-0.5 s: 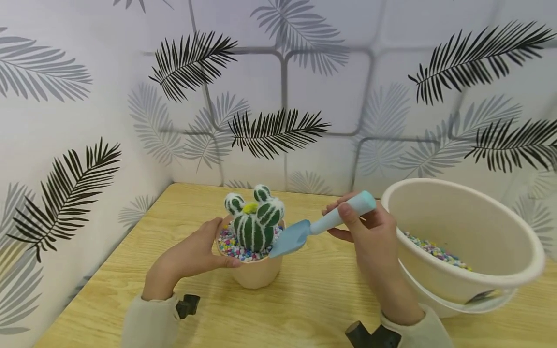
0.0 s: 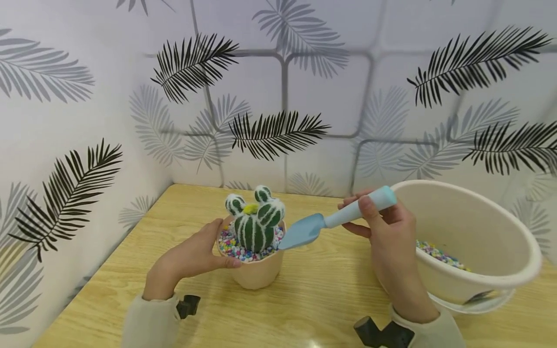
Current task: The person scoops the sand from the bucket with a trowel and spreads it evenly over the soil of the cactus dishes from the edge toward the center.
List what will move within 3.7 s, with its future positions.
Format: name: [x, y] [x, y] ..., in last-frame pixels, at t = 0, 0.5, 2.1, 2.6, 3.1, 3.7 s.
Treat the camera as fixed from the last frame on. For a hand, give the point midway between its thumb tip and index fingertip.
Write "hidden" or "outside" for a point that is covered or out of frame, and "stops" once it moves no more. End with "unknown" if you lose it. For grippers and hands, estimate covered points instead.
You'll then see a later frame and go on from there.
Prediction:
light blue plastic trowel: [335, 219] [335, 221] [437, 214] [484, 215] [491, 228] hidden
right hand: [352, 196] [352, 196] [474, 191] [527, 194] [510, 200] unknown

